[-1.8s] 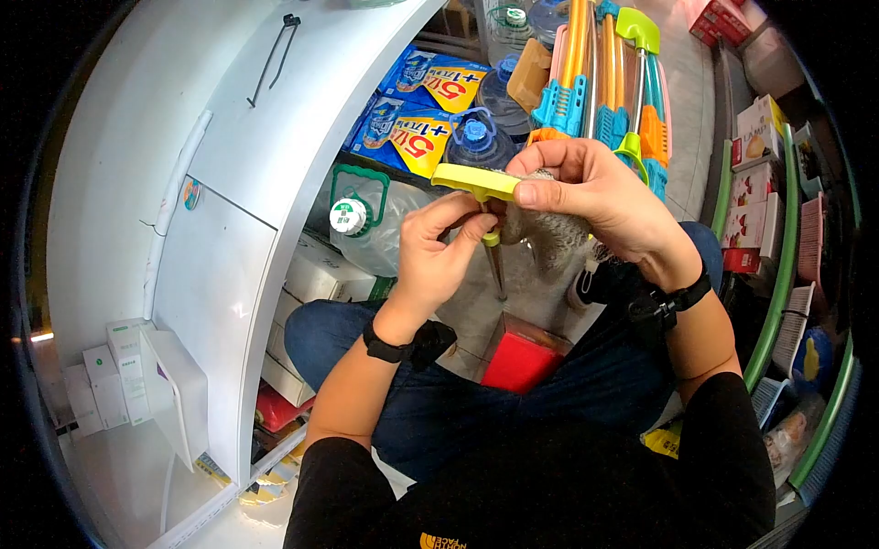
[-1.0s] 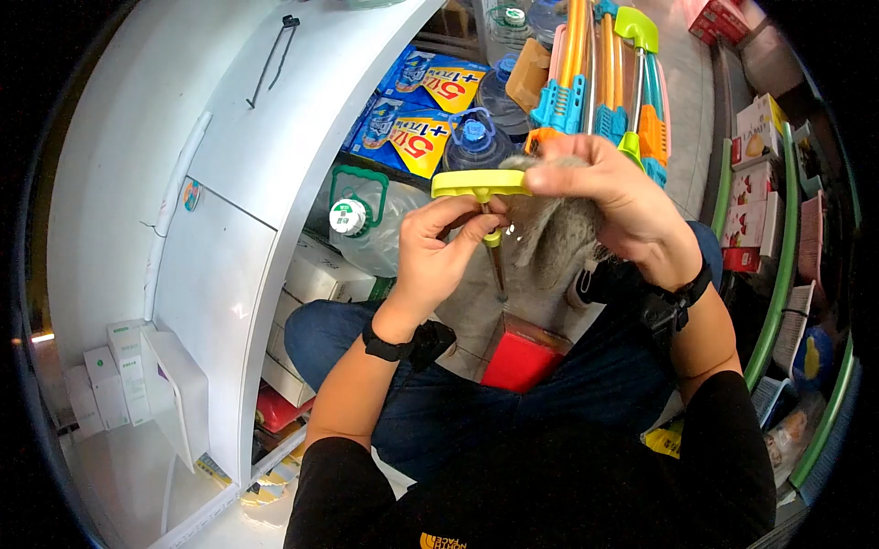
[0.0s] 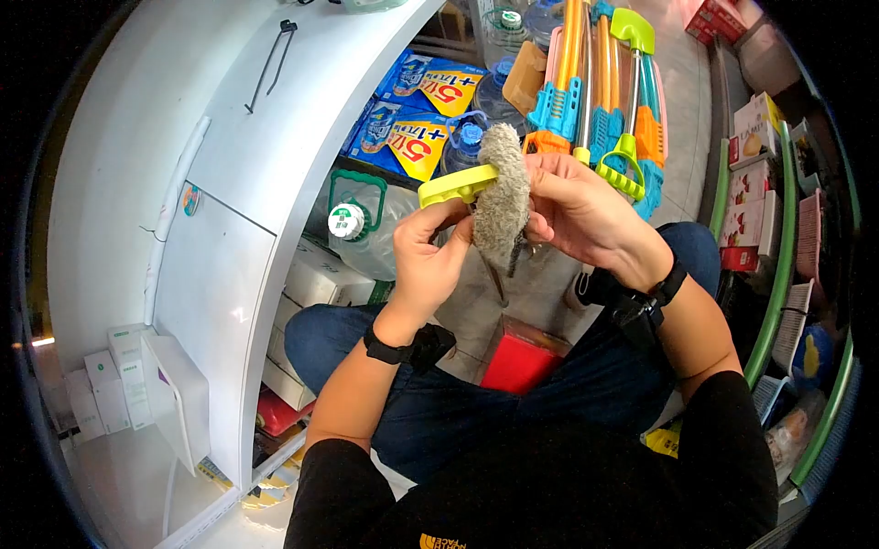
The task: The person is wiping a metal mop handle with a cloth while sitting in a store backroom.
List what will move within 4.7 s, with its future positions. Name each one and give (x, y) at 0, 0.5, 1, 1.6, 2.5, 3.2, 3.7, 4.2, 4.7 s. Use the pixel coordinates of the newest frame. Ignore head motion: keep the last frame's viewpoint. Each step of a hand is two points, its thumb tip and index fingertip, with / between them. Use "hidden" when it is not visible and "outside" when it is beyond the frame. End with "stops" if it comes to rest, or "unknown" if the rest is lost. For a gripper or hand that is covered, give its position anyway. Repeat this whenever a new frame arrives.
metal pole with yellow-green T-handle: (490, 268) hidden hidden (509, 252) (478, 249) (477, 214) (474, 221) (484, 241) (452, 193)
gray cleaning cloth: (503, 196) (487, 199) (483, 223) (499, 207) (533, 146) (517, 208) (517, 213) (531, 184) (501, 215)
left hand: (474, 220)/(469, 205) (499, 238)/(490, 205) (500, 246)/(497, 213) (502, 255)/(508, 234) (477, 212)/(486, 209) (488, 226)/(487, 208) (491, 229)/(489, 216) (465, 203)/(476, 199) (465, 206)/(465, 192)
right hand: (517, 155)/(507, 187) (499, 244)/(476, 182) (481, 237)/(469, 190) (510, 170)/(491, 194) (580, 94)/(518, 90) (503, 177)/(481, 161) (509, 180)/(482, 182) (537, 137)/(510, 146) (489, 190)/(473, 161)

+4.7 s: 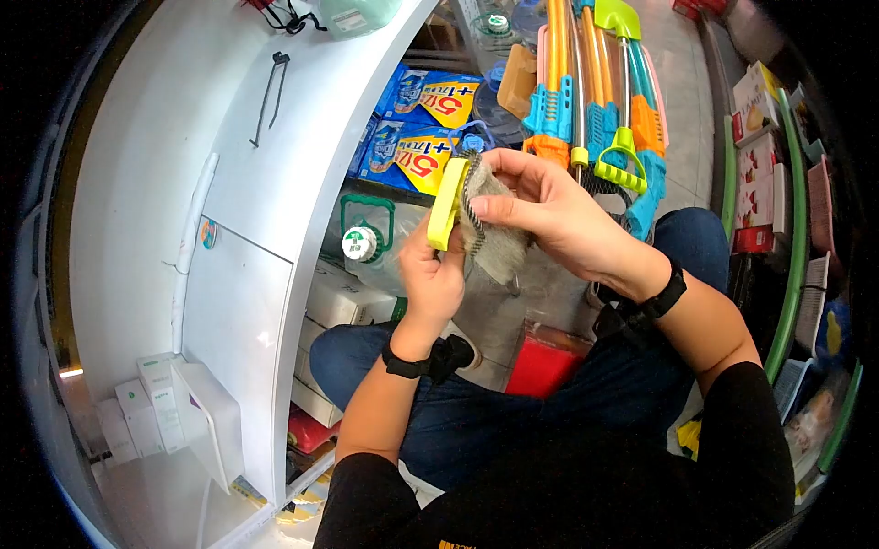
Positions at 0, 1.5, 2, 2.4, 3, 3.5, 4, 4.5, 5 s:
metal pole with yellow-green T-handle: (446, 213) (426, 210) (458, 208) (479, 214) (465, 254) (437, 208) (438, 218) (460, 251) (461, 219)
gray cleaning cloth: (493, 231) (482, 247) (480, 243) (497, 245) (508, 235) (477, 237) (472, 257) (517, 240) (492, 215)
left hand: (463, 223)/(462, 209) (368, 241)/(432, 167) (416, 243)/(456, 164) (452, 258)/(469, 168) (367, 221)/(407, 156) (436, 239)/(410, 153) (430, 255)/(429, 160) (374, 217)/(422, 172) (439, 252)/(458, 202)
right hand: (477, 209)/(462, 180) (486, 243)/(469, 217) (458, 245)/(457, 171) (477, 232)/(476, 189) (483, 187)/(490, 206) (479, 236)/(464, 209) (480, 260)/(458, 237) (499, 173)/(485, 194) (488, 189)/(470, 176)

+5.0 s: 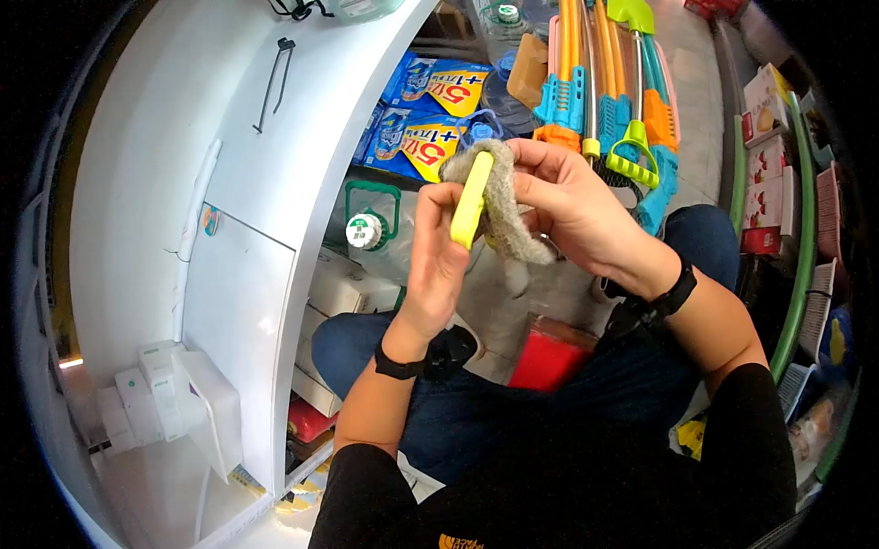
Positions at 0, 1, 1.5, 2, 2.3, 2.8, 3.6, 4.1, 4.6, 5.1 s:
metal pole with yellow-green T-handle: (471, 206) (449, 205) (446, 208) (474, 246) (475, 246) (464, 255) (427, 241) (491, 115) (560, 143) (435, 118)
gray cleaning cloth: (503, 203) (497, 175) (479, 247) (523, 201) (520, 176) (458, 194) (473, 256) (514, 166) (614, 139) (582, 136)
left hand: (447, 240)/(468, 189) (381, 204)/(432, 161) (486, 231)/(475, 208) (441, 200)/(462, 209) (434, 192)/(454, 204) (486, 234)/(485, 214) (308, 179)/(347, 183) (496, 211)/(498, 190) (513, 219)/(500, 219) (454, 185)/(456, 179)
right hand: (500, 176)/(481, 162) (527, 124)/(487, 129) (468, 256)/(469, 199) (506, 139)/(498, 138) (547, 136)/(497, 123) (483, 251)/(443, 226) (468, 286)/(451, 235) (483, 162)/(482, 126) (649, 36)/(618, 46) (604, 83)/(564, 64)

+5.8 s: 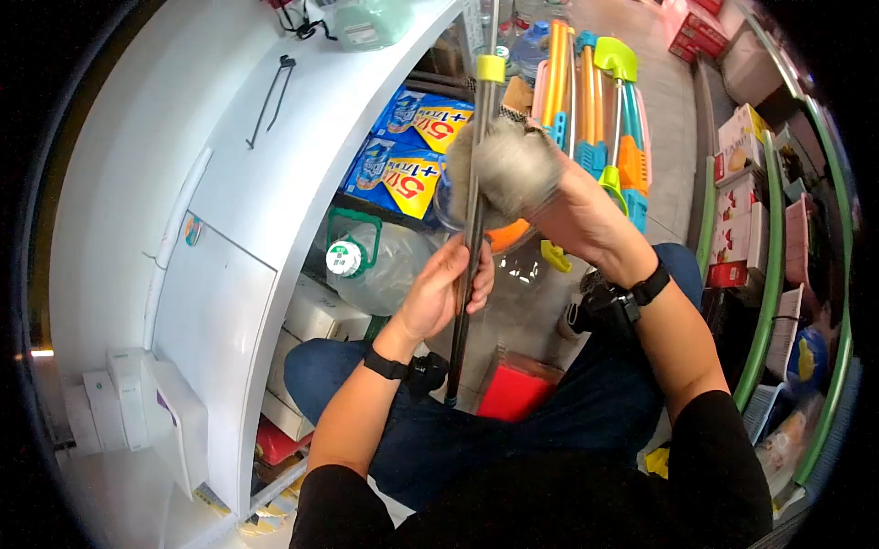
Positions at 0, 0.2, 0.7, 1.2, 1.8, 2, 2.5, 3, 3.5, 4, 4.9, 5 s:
metal pole with yellow-green T-handle: (478, 185) (505, 178) (599, 179) (585, 160) (540, 133) (592, 167) (550, 123) (614, 167) (612, 177) (581, 141) (609, 180) (604, 172)
gray cleaning cloth: (505, 170) (490, 176) (629, 121) (586, 142) (492, 202) (623, 117) (489, 239) (667, 125) (682, 138) (492, 233) (658, 141) (627, 152)
left hand: (462, 243)/(484, 260) (483, 251)/(502, 275) (525, 301)/(519, 287) (508, 279)/(498, 277) (489, 282)/(489, 280) (509, 287)/(502, 284) (483, 280)/(485, 271) (481, 266)/(470, 262) (456, 275)/(450, 271) (480, 265)/(474, 245) (471, 289)/(467, 276) (479, 287)/(476, 272)
right hand: (539, 147)/(502, 122) (542, 129)/(496, 122) (682, 86)/(641, 76) (636, 99)/(593, 101) (526, 149)/(503, 156) (673, 79)/(631, 76) (501, 193)/(490, 189) (714, 81)/(686, 78) (725, 97)/(701, 97) (509, 161)/(508, 171) (695, 92)/(668, 92) (667, 94)/(633, 97)

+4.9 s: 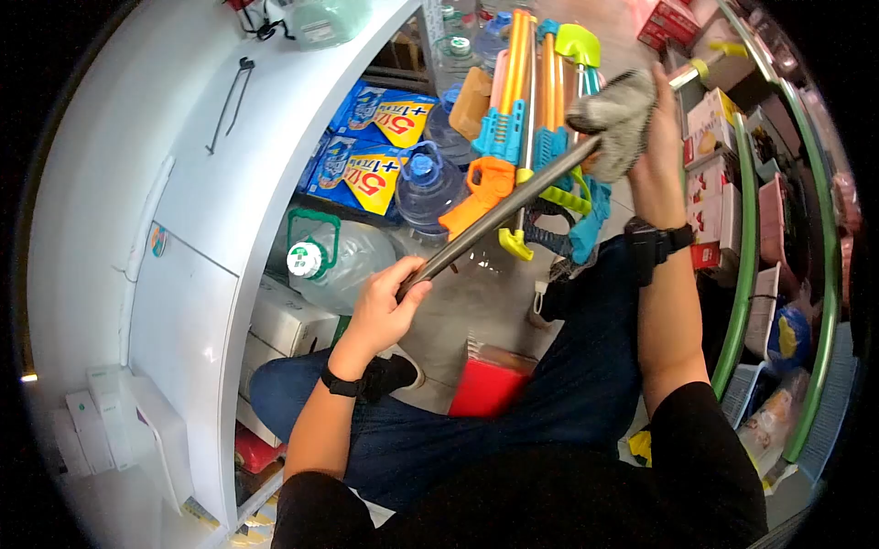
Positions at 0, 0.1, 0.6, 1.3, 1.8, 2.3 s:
metal pole with yellow-green T-handle: (566, 163) (560, 155) (501, 117) (503, 137) (476, 128) (469, 118)
gray cleaning cloth: (618, 122) (583, 134) (426, 253) (496, 215) (460, 215) (464, 219)
left hand: (429, 283)/(425, 270) (437, 281)/(432, 265) (421, 278)/(430, 258) (417, 279)/(430, 276) (422, 262)/(434, 253) (428, 258)/(441, 253)
right hand: (657, 71)/(628, 72) (624, 73)/(589, 78) (420, 195)/(424, 198) (508, 119)/(481, 131) (433, 171)/(430, 163) (424, 178)/(427, 173)

